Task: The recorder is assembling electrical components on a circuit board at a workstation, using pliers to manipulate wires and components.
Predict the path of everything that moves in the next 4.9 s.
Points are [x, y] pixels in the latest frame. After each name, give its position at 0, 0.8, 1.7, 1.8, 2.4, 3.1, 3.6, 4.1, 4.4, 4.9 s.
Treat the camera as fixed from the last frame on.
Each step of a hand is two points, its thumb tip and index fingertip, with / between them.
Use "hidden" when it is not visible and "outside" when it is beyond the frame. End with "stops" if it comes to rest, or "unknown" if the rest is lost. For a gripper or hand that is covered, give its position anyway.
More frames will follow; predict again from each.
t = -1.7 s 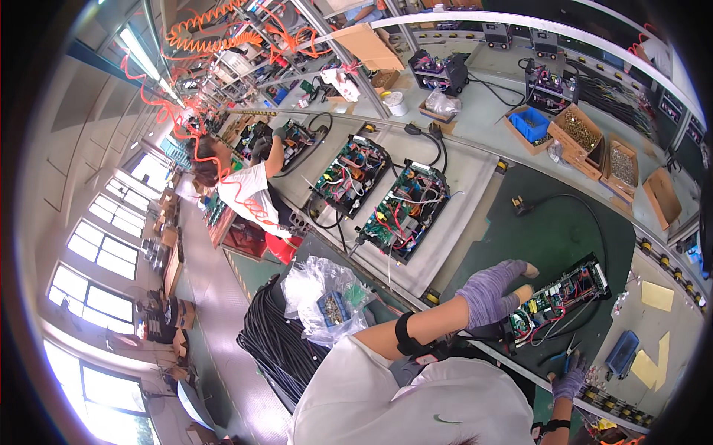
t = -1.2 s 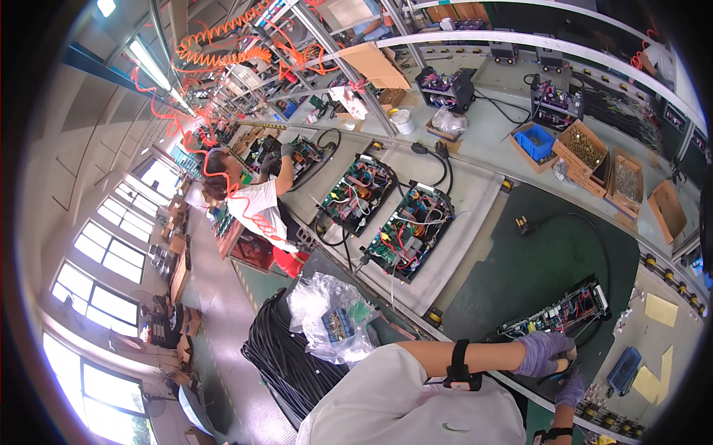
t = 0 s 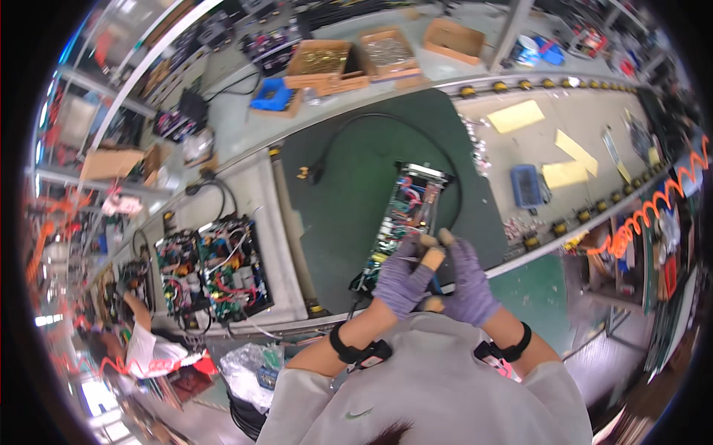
blue-handled long-nose pliers: [436, 280] [432, 226] stops
open circuit board chassis with power cord: [401, 226] [398, 240] [402, 238] [401, 239] [401, 239] [411, 232] stops
left hand: [438, 256]/[437, 244] [432, 196]/[432, 192] [434, 193]/[431, 192] [434, 193]/[431, 192] [433, 192]/[431, 193] [436, 186]/[444, 167] stops
right hand: [426, 292]/[449, 236] [424, 248]/[433, 235] [423, 246]/[430, 234] [425, 246]/[431, 234] [424, 246]/[426, 239] [416, 248]/[413, 239] [418, 245]/[415, 235] [422, 242]/[424, 231] [418, 242]/[417, 234] [421, 244]/[415, 233]

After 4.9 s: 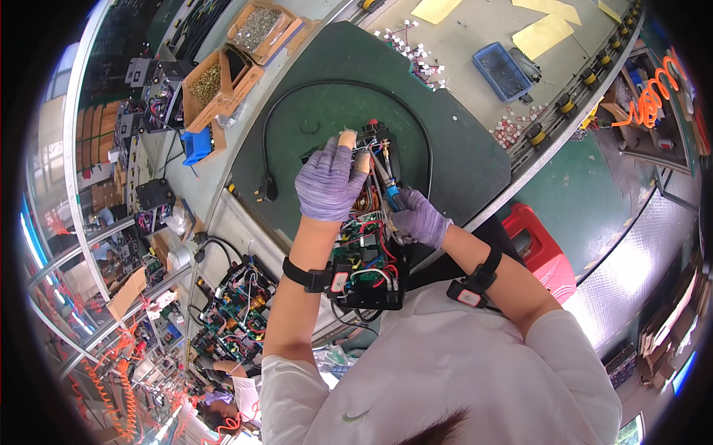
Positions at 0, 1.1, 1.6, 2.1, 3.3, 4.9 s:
left hand: [360, 155]/[350, 131] [364, 165]/[350, 149] [371, 158]/[366, 154] [367, 155]/[365, 157] [371, 157]/[369, 158] [360, 151]/[352, 136]
right hand: [388, 219]/[379, 206] [390, 214]/[393, 186] [396, 218]/[397, 184] [396, 212]/[401, 181] [395, 212]/[390, 198] [391, 217]/[389, 201]

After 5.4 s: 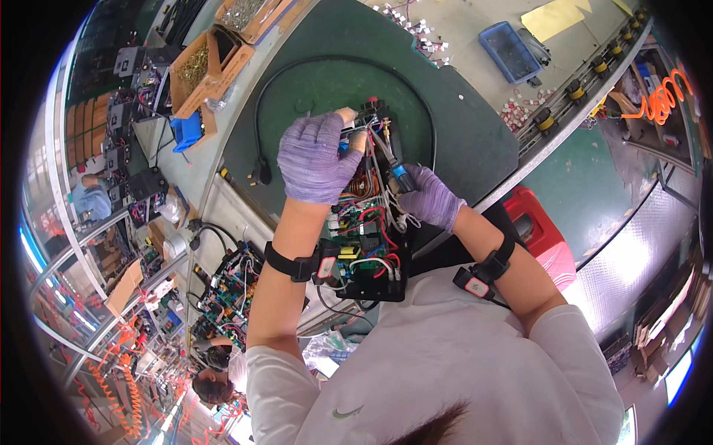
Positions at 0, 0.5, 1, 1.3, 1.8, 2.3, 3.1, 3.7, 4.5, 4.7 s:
left hand: [360, 134]/[350, 115] [361, 130]/[349, 113] [364, 130]/[352, 114] [364, 131]/[351, 114] [363, 133]/[350, 112] [379, 137]/[371, 132] [374, 132]/[370, 133] [375, 134]/[370, 134] [360, 128]/[349, 108] [361, 130]/[352, 109]
right hand: [396, 200]/[389, 185] [408, 193]/[406, 171] [408, 191]/[403, 177] [400, 196]/[393, 181] [401, 196]/[394, 174] [403, 197]/[408, 159] [402, 192]/[402, 161] [407, 192]/[401, 172] [399, 198]/[389, 180] [396, 200]/[387, 184]

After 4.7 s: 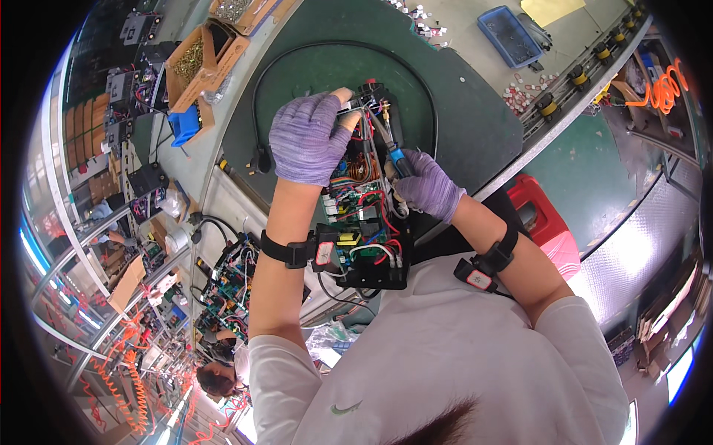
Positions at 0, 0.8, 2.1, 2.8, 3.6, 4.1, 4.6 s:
blue-handled long-nose pliers: [394, 151] [401, 145] [413, 131] [401, 139] [475, 142] [511, 166] [524, 155]
open circuit board chassis with power cord: [359, 189] [360, 189] [373, 180] [370, 183] stops
dark green conveyor pallet: [359, 130] [359, 130] [359, 130] [359, 130] [359, 130] [372, 113] [367, 106]
left hand: [356, 114]/[346, 93] [357, 114]/[338, 87] [382, 116]/[374, 104] [377, 118]/[373, 107] [274, 211]/[265, 188] [366, 253]/[341, 248] [365, 239]/[345, 247]
right hand: [395, 186]/[386, 170] [403, 179]/[397, 157] [412, 164]/[417, 133] [400, 170]/[394, 149] [475, 172]/[474, 149] [513, 191]/[512, 178] [537, 183]/[531, 155]

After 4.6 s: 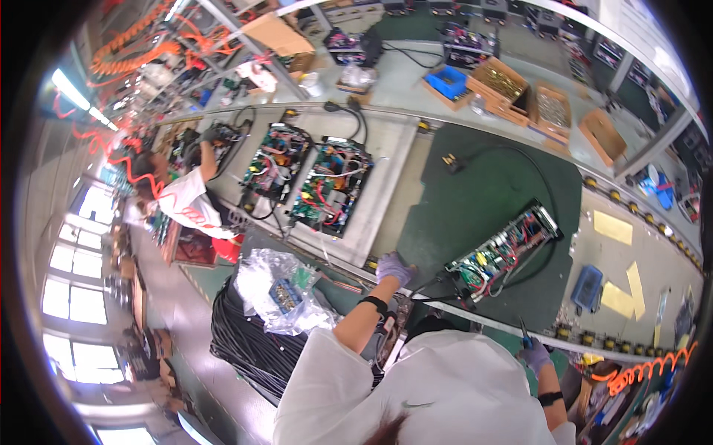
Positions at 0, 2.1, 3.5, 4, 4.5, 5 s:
blue-handled long-nose pliers: [526, 337] hidden hidden hidden [512, 302] [541, 337]
open circuit board chassis with power cord: [504, 254] hidden hidden hidden [677, 316] [677, 316]
dark green conveyor pallet: [492, 222] hidden hidden hidden [664, 287] [664, 287]
light grey conveyor pallet: [329, 184] [332, 182] [397, 195] [434, 205] [443, 216] [491, 228]
open circuit board chassis with power cord: [331, 187] [350, 192] [421, 209] [469, 216] [495, 238] [551, 259]
open circuit board chassis with power cord: [275, 162] [270, 163] [318, 172] [367, 189] [385, 193] [461, 218]
left hand: [414, 267]/[392, 254] [336, 238]/[336, 230] [407, 259]/[392, 242] [416, 262]/[402, 246] [455, 299]/[453, 280] [503, 328]/[507, 309]
right hand: [517, 355]/[527, 342] [500, 296]/[504, 289] [488, 274]/[481, 258] [503, 285]/[497, 266] [526, 323]/[531, 305] [546, 353]/[549, 332]

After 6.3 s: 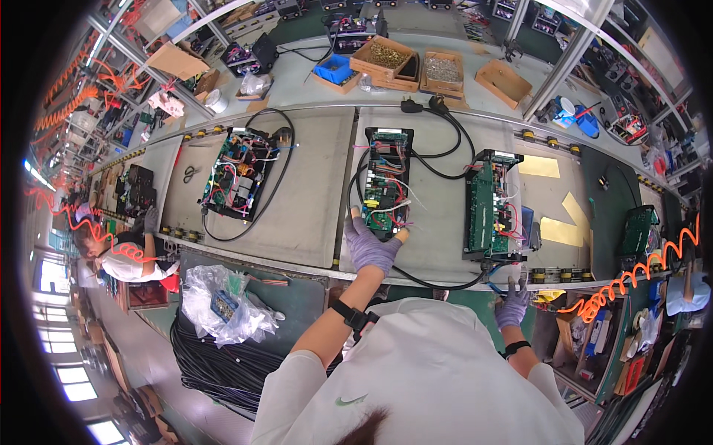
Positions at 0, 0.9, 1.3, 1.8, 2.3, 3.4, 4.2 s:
left hand: [405, 236]/[352, 209] [394, 232]/[351, 205] [396, 238]/[358, 214] [398, 234]/[362, 210] [400, 232]/[366, 209] [402, 227]/[369, 201] [399, 225]/[364, 197]
right hand: [501, 301]/[512, 278] [492, 184]/[488, 164] [422, 175]/[411, 162] [410, 172]/[407, 155] [402, 172]/[393, 151] [400, 154]/[401, 151] [404, 159]/[402, 152]

